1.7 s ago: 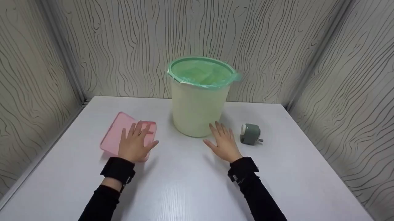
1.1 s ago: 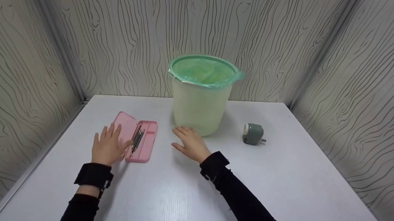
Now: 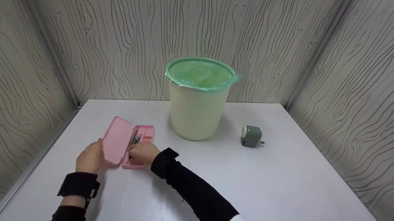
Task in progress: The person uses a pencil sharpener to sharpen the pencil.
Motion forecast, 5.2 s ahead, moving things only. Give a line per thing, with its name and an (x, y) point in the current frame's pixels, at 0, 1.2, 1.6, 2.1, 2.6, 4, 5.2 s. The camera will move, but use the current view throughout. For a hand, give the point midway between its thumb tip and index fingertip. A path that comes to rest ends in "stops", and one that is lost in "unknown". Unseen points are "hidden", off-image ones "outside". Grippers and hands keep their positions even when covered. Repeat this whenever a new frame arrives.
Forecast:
dark blue-green pencil: hidden hidden hidden hidden hidden (171, 140) (202, 143)
left hand: (106, 151) (106, 152) (106, 152) (107, 152) (108, 151) (155, 149) (207, 159)
right hand: (140, 160) (138, 160) (136, 163) (138, 159) (139, 159) (172, 145) (209, 143)

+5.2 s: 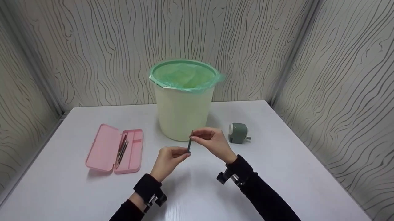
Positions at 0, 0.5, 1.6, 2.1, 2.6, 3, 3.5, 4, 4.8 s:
dark blue-green pencil: (190, 142) (189, 144) (188, 150) (184, 150) (180, 149) (178, 150) (177, 149) (176, 150) (176, 157)
green hand-crank pencil sharpener: (238, 133) (238, 133) (238, 133) (238, 133) (237, 133) (237, 133) (237, 133) (233, 137) (211, 160)
left hand: (195, 158) (192, 158) (187, 156) (182, 156) (178, 156) (177, 156) (174, 157) (173, 158) (175, 164)
right hand: (196, 142) (198, 143) (203, 155) (212, 150) (235, 135) (241, 135) (241, 137) (237, 141) (214, 165)

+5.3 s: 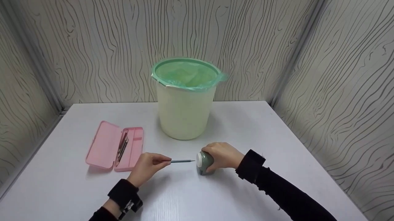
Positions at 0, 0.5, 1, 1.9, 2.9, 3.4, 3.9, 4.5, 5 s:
dark blue-green pencil: (179, 161) (181, 162) (183, 162) (184, 163) (187, 162) stops
left hand: (176, 167) (179, 168) (181, 169) (182, 170) (186, 169) (189, 169) (190, 169) (192, 168) (203, 167)

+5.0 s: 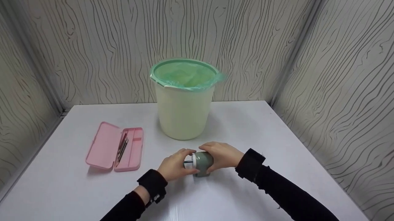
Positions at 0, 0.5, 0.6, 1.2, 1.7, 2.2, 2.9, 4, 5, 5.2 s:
right hand: (208, 166) (219, 159) (219, 159) (219, 160) (221, 166) (220, 172) (221, 176) (225, 173) (223, 160) (223, 159)

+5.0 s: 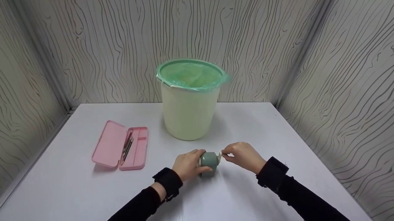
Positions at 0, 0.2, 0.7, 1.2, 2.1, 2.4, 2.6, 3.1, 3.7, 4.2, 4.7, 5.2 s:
right hand: (228, 161) (228, 160) (226, 158) (224, 164) (225, 176) (226, 179) (228, 180) (228, 179) (230, 175) (229, 173) (230, 168) (227, 158)

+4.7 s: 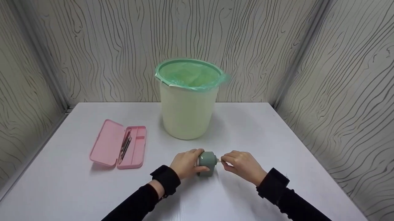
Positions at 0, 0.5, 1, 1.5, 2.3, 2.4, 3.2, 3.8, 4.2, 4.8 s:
right hand: (228, 167) (225, 157) (223, 155) (221, 155) (223, 171) (224, 173) (225, 179) (226, 173) (225, 161) (224, 157)

